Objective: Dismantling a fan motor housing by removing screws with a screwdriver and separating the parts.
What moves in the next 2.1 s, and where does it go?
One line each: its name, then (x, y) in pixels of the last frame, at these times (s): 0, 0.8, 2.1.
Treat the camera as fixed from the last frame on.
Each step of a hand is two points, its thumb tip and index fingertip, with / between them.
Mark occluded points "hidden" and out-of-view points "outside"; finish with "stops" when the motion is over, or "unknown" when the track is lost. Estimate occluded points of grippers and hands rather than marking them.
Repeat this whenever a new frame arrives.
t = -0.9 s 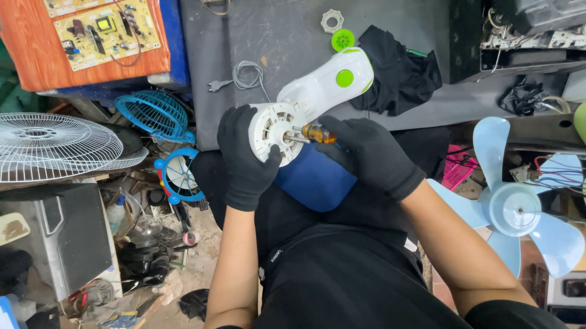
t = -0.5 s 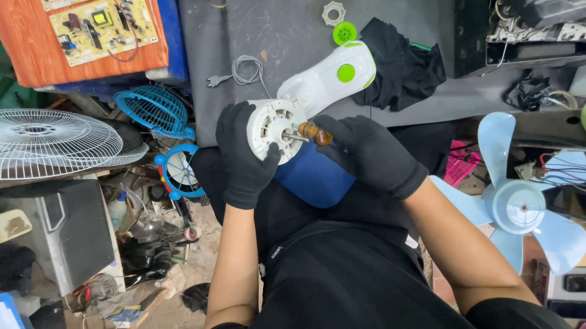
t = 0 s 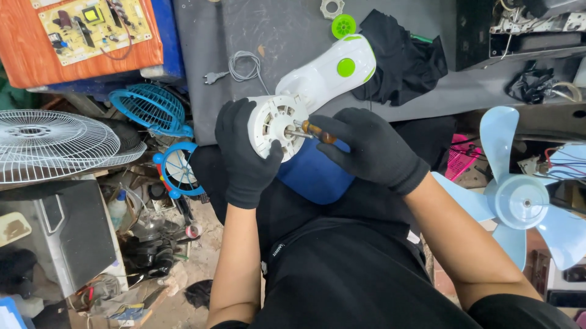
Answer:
white and green fan body with motor housing: (307, 94) (293, 113) (295, 109)
amber-handled screwdriver: (316, 131) (406, 35) (382, 65)
left hand: (281, 139)/(252, 104) (255, 153)/(223, 126) (257, 141)/(224, 116)
right hand: (317, 143)/(310, 118) (399, 37)/(409, 38) (308, 162)/(309, 129)

